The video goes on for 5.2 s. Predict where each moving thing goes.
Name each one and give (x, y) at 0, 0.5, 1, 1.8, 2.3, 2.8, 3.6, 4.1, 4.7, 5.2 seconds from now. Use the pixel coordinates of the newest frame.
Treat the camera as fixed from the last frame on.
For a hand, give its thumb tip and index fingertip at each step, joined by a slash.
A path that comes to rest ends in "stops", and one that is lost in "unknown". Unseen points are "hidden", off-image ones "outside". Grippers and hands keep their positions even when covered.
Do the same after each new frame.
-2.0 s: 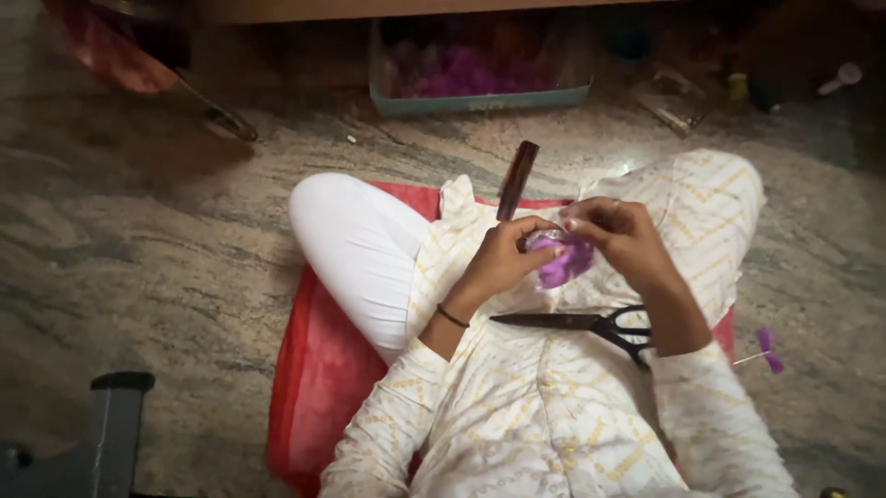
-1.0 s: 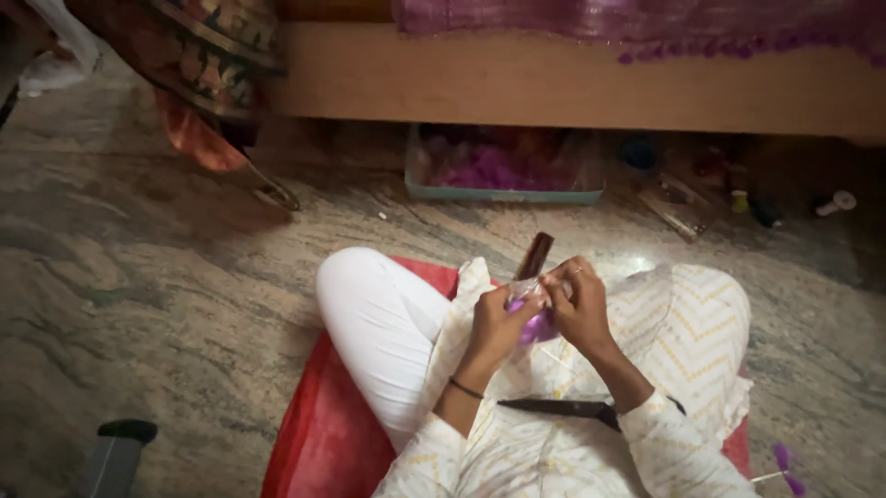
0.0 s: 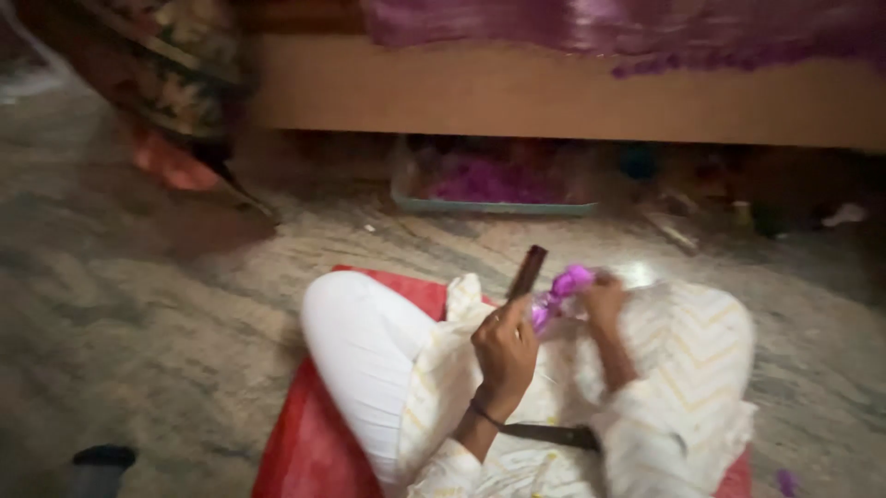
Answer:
purple silk thread skein: (559, 292) (499, 249) (487, 229) (589, 238) (582, 244) (572, 274) (561, 288) (552, 287) (551, 267) (560, 292)
clear plastic wrapper: (551, 304) (474, 227) (465, 201) (490, 193) (508, 187) stops
left hand: (521, 315)/(524, 299) (474, 227)/(478, 221) (466, 204)/(471, 202) (485, 190)/(446, 170) (575, 243)/(574, 222) (563, 256)/(566, 230) (554, 273)/(560, 258) (540, 257)/(545, 246) (564, 266)/(553, 256) (566, 272)/(564, 263)
right hand: (574, 275)/(577, 279) (555, 192)/(553, 187) (537, 182)/(537, 157) (605, 248)/(618, 240) (613, 257)/(623, 251) (577, 282)/(579, 258) (584, 285)/(578, 278) (567, 277)/(560, 266) (564, 279)/(566, 259) (572, 284)/(576, 270)

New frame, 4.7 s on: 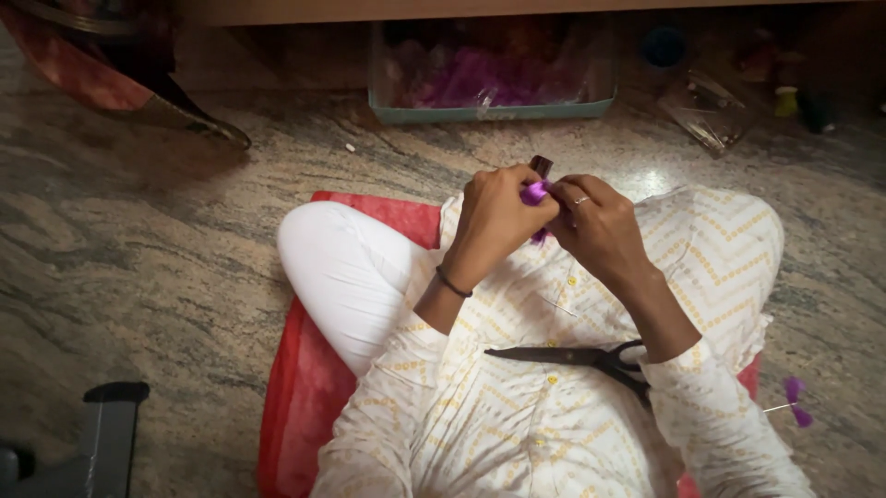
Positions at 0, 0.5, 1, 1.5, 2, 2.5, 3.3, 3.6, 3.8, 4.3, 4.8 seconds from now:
purple silk thread skein: (536, 198) (548, 226) (569, 220) (567, 212) (528, 202) (557, 185) (553, 176) (556, 191) (555, 191) (527, 182) (533, 200)
left hand: (551, 197)/(539, 183) (554, 203)/(552, 191) (558, 196)/(558, 177) (557, 187)/(555, 178) (526, 169)/(531, 160) (545, 202)/(535, 181) (516, 173)/(516, 175) (524, 174)/(526, 189) (534, 179)/(532, 185) (502, 159)/(499, 166) (529, 163)/(527, 173)
right hand: (553, 210)/(554, 187) (563, 215)/(567, 197) (589, 205)/(593, 192) (607, 171)/(607, 164) (542, 220)/(544, 171) (548, 210)/(556, 189) (599, 184)/(600, 172) (579, 193)/(591, 159) (563, 196)/(576, 167) (618, 195)/(642, 177) (553, 208)/(550, 186)

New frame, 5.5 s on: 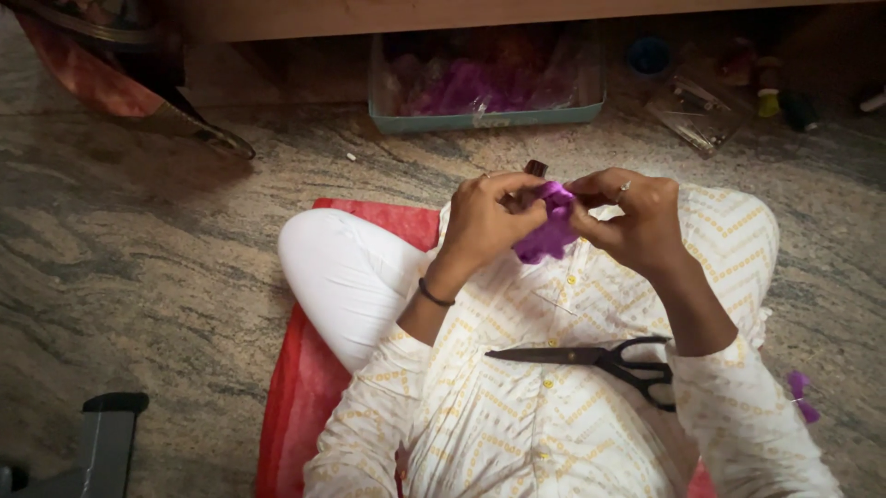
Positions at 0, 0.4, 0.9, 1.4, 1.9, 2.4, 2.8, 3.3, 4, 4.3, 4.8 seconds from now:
purple silk thread skein: (551, 224) (554, 237) (539, 214) (550, 216) (542, 206) (568, 189) (565, 215) (587, 227) (554, 208) (497, 198) (441, 245)
left hand: (543, 208)/(542, 186) (546, 220)/(540, 207) (546, 203)/(530, 194) (539, 198)/(531, 187) (542, 187)/(536, 191) (527, 162)/(529, 149) (557, 211)/(548, 165) (500, 161)/(509, 147) (498, 183)/(522, 160) (491, 153)/(500, 124) (381, 171)/(382, 151)
right hand: (566, 206)/(573, 194) (564, 223)/(561, 203) (558, 208)/(556, 190) (568, 196)/(577, 190) (564, 201)/(556, 181) (611, 179)/(607, 156) (587, 200)/(583, 160) (629, 222)/(596, 173) (566, 215)/(550, 198) (489, 267)/(497, 201) (545, 274)/(542, 259)

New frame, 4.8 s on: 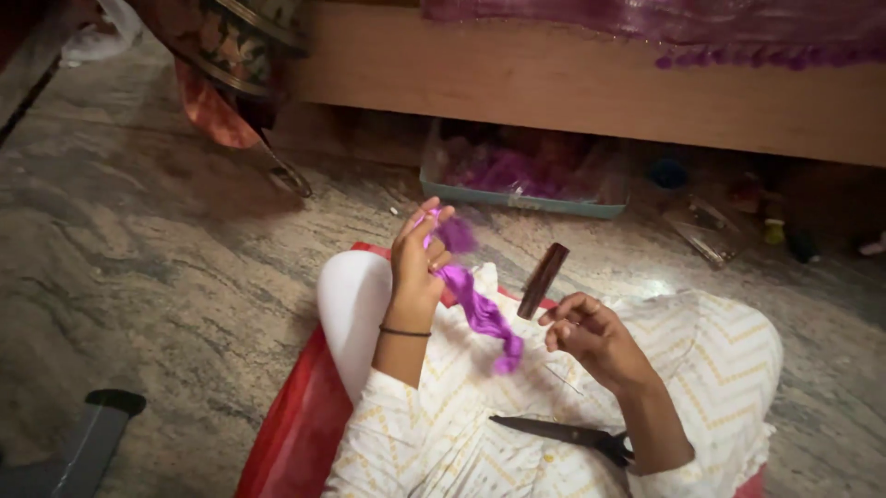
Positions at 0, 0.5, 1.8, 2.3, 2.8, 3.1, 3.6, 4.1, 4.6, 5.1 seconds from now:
purple silk thread skein: (468, 290) (500, 252) (555, 277) (556, 287) (552, 296) (546, 305) (544, 312) (553, 302) (550, 303) (558, 287)
left hand: (430, 216)/(433, 201) (467, 216)/(471, 193) (559, 253)/(563, 230) (554, 254)/(561, 235) (563, 251)/(557, 243) (557, 269)/(549, 258) (556, 277)/(552, 262) (581, 249)/(573, 240) (571, 252)/(565, 237) (586, 228)/(578, 210)
right hand: (561, 329)/(559, 315) (470, 353)/(467, 344) (583, 258)/(581, 232) (569, 267)/(570, 243) (565, 272)/(582, 263) (566, 277)/(574, 269) (565, 293)/(571, 274) (592, 261)/(608, 266) (595, 276)/(597, 261) (595, 241)/(609, 245)

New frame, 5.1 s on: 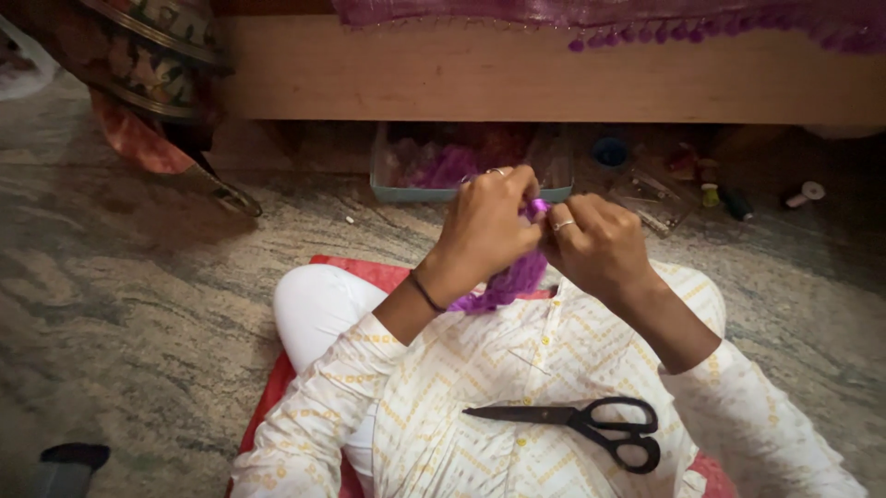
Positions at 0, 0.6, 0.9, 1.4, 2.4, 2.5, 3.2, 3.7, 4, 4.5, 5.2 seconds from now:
purple silk thread skein: (518, 274) (525, 270) (521, 267) (519, 275) (518, 274) (518, 275) (511, 277) (521, 276) (538, 239) (505, 225) (565, 281)
left hand: (538, 213)/(528, 197) (538, 219)/(535, 204) (536, 205)/(522, 203) (542, 205)/(520, 209) (544, 212)/(535, 198) (546, 209)/(535, 197) (536, 223)/(523, 210) (533, 230)/(532, 208) (546, 222)/(535, 200) (420, 171)/(421, 172) (491, 281)/(507, 298)
right hand: (550, 225)/(561, 227) (552, 224)/(562, 221) (546, 231)/(546, 208) (554, 224)/(557, 210) (552, 231)/(557, 216) (550, 228)/(559, 214) (541, 243)/(545, 220) (550, 232)/(557, 226) (572, 197)/(571, 190) (584, 291)/(577, 300) (582, 267)/(586, 287)

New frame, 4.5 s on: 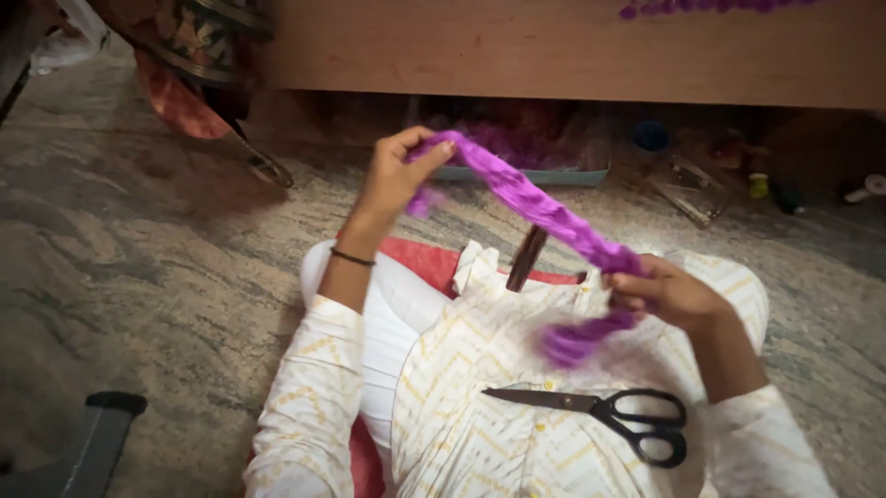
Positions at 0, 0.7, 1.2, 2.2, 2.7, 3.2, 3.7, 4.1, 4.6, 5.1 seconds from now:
purple silk thread skein: (537, 208) (596, 269) (575, 265) (549, 202) (534, 192) (524, 189) (527, 217) (518, 187) (522, 206) (500, 212)
left hand: (451, 148)/(451, 149) (518, 265)/(533, 283) (542, 172)/(597, 156) (582, 136)/(625, 132) (571, 118)/(616, 122) (546, 109)/(589, 116) (553, 122)/(585, 127) (550, 163)/(538, 196) (562, 139)/(606, 139) (570, 142)/(617, 122)
right hand: (617, 281)/(607, 290) (617, 256)/(619, 277) (596, 304)/(578, 320) (583, 215)/(586, 211) (574, 210)/(567, 190) (579, 201)/(576, 194) (559, 213)/(551, 210) (610, 230)/(601, 231) (587, 350)/(549, 338) (569, 396)/(520, 366)

